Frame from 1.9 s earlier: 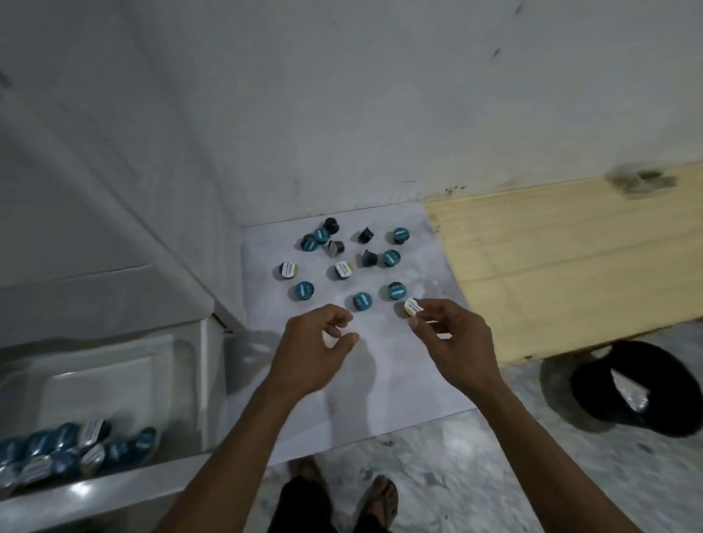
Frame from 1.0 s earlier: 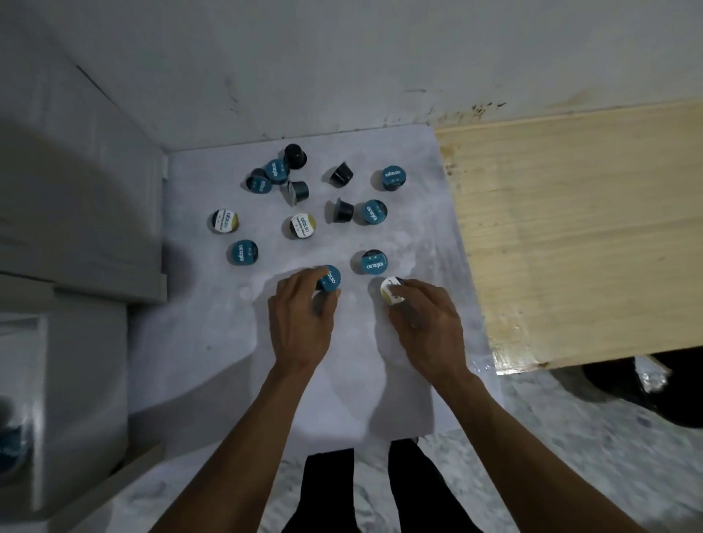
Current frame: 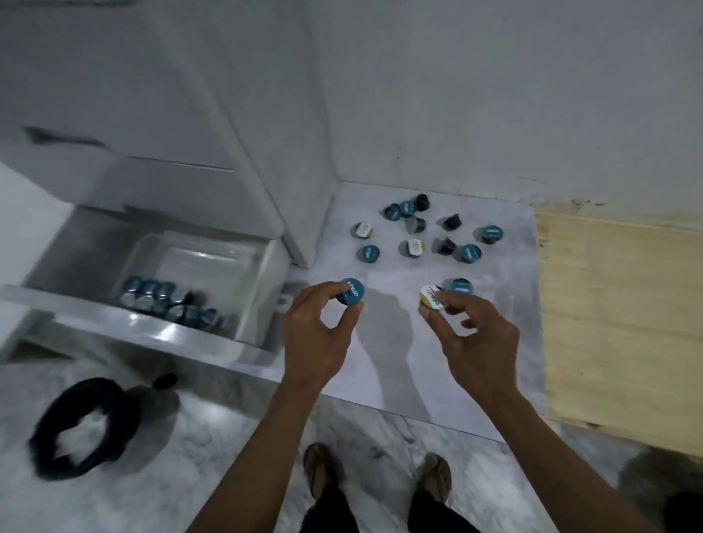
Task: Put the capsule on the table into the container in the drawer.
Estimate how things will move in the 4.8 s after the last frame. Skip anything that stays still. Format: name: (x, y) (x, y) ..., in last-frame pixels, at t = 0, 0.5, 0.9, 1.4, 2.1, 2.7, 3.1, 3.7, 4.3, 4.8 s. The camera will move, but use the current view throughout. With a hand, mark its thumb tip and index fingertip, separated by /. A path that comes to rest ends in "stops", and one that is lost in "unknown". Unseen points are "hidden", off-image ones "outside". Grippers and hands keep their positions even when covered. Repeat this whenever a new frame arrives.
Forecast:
teal-lidded coffee capsule: (350, 291) (120, 294) (119, 256) (190, 267) (195, 277) (195, 297) stops
white-and-yellow-lidded coffee capsule: (432, 297) (215, 283) (171, 256) (209, 277) (214, 283) (211, 298) stops
left hand: (356, 306)/(347, 289) (131, 309)/(116, 289) (122, 268)/(117, 255) (187, 276)/(188, 268) (191, 282)/(188, 273) (193, 290)/(200, 288) (189, 282)/(197, 276) (169, 270)/(169, 262) (338, 264)/(338, 256) (370, 250)/(354, 232)
right hand: (428, 310)/(441, 295) (207, 298)/(224, 280) (163, 264)/(174, 254) (200, 278)/(209, 276) (202, 289)/(208, 279) (212, 290)/(210, 288) (209, 289)/(209, 286) (179, 277)/(194, 261) (399, 272)/(411, 261) (440, 287)/(462, 271)

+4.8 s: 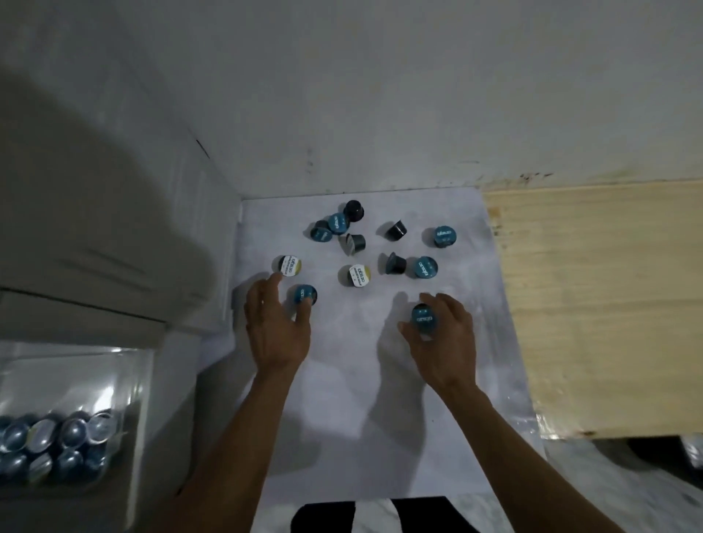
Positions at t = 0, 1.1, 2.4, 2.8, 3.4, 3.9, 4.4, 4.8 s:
teal-lidded coffee capsule: (305, 295) (320, 290) (40, 464) outside outside outside outside outside
teal-lidded coffee capsule: (423, 316) (411, 316) (152, 428) outside outside outside outside outside
left hand: (306, 298)/(281, 279) (314, 285)/(309, 278) (47, 483)/(28, 457) outside outside outside outside outside
right hand: (403, 325)/(424, 298) (402, 328)/(414, 308) (152, 450)/(171, 412) outside outside outside outside outside

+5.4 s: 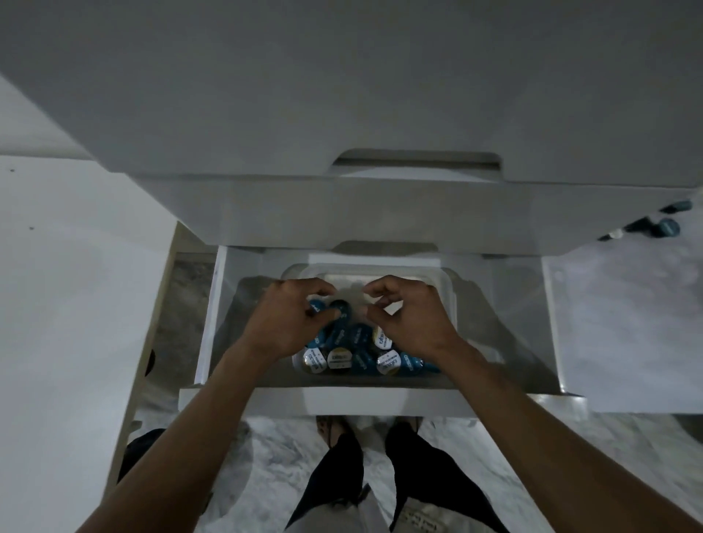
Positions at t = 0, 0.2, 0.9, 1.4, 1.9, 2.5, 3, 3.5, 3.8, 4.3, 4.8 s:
white-and-yellow-lidded coffee capsule: (550, 217) (550, 217) (550, 217) (550, 217) (552, 216) (552, 222) (616, 235) (699, 351) (631, 407) (363, 299) (365, 295)
white-and-yellow-lidded coffee capsule: (611, 231) (611, 231) (611, 231) (611, 231) (611, 231) (609, 232) (686, 243) outside outside (453, 308) (391, 298)
left hand: (337, 311)/(335, 291) (386, 318)/(381, 293) outside (658, 242)/(645, 223) (566, 233)/(550, 214) (561, 228)/(552, 218) (620, 245)/(622, 227) outside (639, 425)/(646, 402) (370, 314)/(369, 291) (369, 306)/(370, 287)
right hand: (366, 309)/(364, 292) (402, 314)/(406, 295) outside outside (613, 244)/(617, 226) (611, 238)/(613, 232) (684, 254)/(698, 239) outside outside (451, 325)/(458, 306) (393, 307)/(389, 292)

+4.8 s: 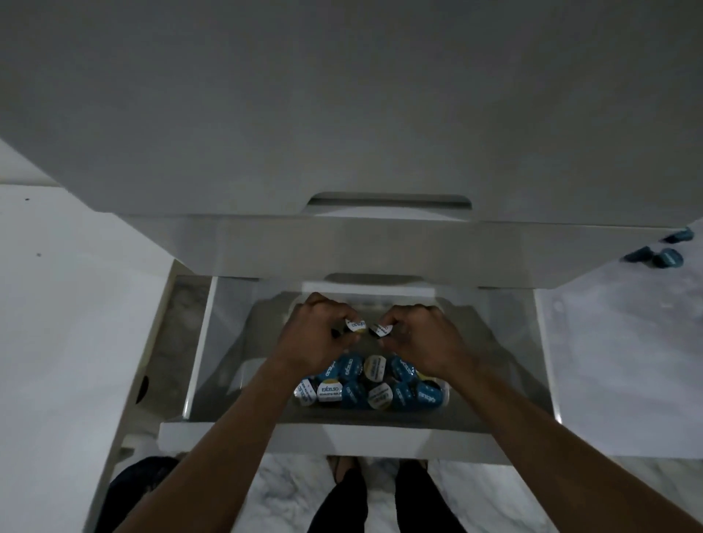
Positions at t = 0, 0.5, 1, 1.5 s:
white-and-yellow-lidded coffee capsule: (355, 325) (352, 334) (352, 339) (353, 343)
white-and-yellow-lidded coffee capsule: (381, 329) (377, 335) (377, 341) (376, 344)
left hand: (358, 337)/(360, 318) (352, 349)/(351, 333) (345, 347)/(349, 337) (351, 343)/(356, 327)
right hand: (383, 338)/(379, 323) (378, 349)/(375, 336) stops

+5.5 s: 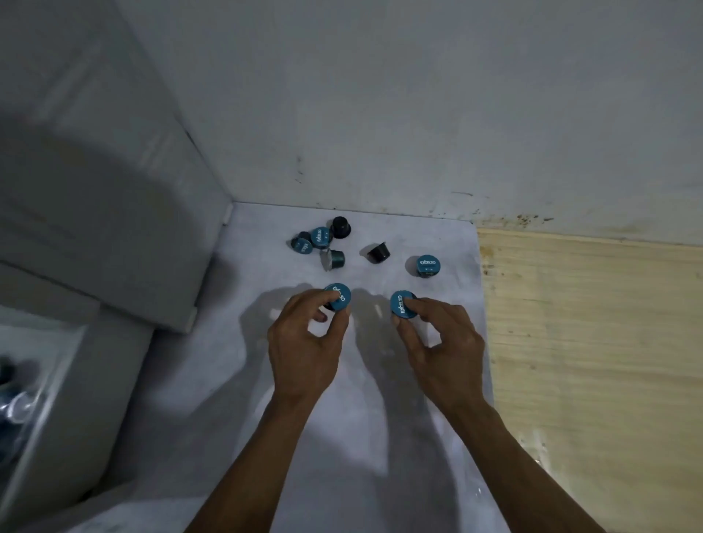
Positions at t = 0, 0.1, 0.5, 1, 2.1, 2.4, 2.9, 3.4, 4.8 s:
teal-lidded coffee capsule: (336, 297) (314, 301) (77, 377) outside outside outside outside outside (1, 381)
teal-lidded coffee capsule: (403, 304) (392, 304) (239, 359) outside (19, 356) (22, 357) (22, 374) (22, 379) (31, 379)
left hand: (346, 309)/(335, 295) (324, 316)/(312, 301) (107, 395)/(78, 376) outside outside outside/(3, 356) outside outside/(23, 350) (29, 486)/(43, 431)
right hand: (401, 316)/(411, 302) (390, 322)/(401, 302) (231, 389)/(249, 358) outside (7, 366)/(23, 349) (11, 368)/(26, 350) (10, 372)/(18, 354) (17, 375)/(18, 375) outside/(140, 498)

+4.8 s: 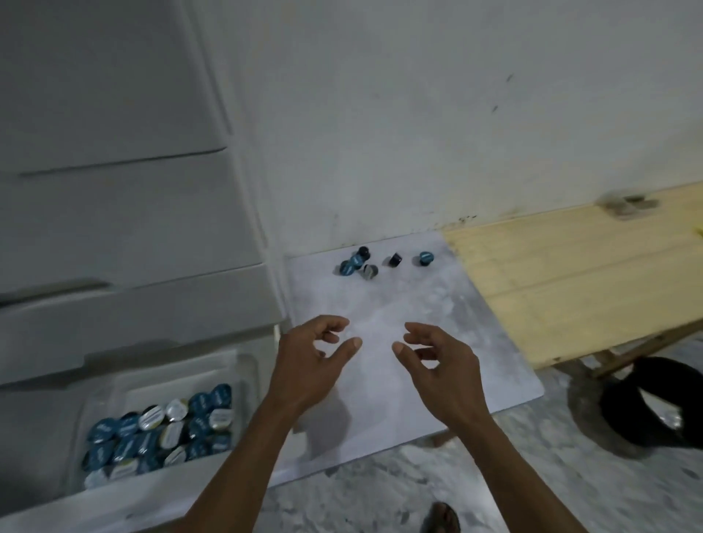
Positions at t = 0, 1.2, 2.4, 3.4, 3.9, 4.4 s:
teal-lidded coffee capsule: (394, 260) (394, 260) (407, 258) (337, 352) (136, 452) (86, 401)
teal-lidded coffee capsule: (425, 258) (425, 258) (434, 253) (405, 304) (248, 388) (140, 369)
left hand: (359, 339)/(348, 323) (409, 250)/(392, 255) (416, 260)/(407, 254) (351, 362)/(340, 348) (152, 461)/(127, 454) (86, 405)/(80, 394)
right hand: (397, 346)/(405, 327) (434, 254)/(438, 243) (436, 256)/(437, 254) (411, 320)/(407, 303) (255, 411)/(249, 386) (142, 381)/(141, 367)

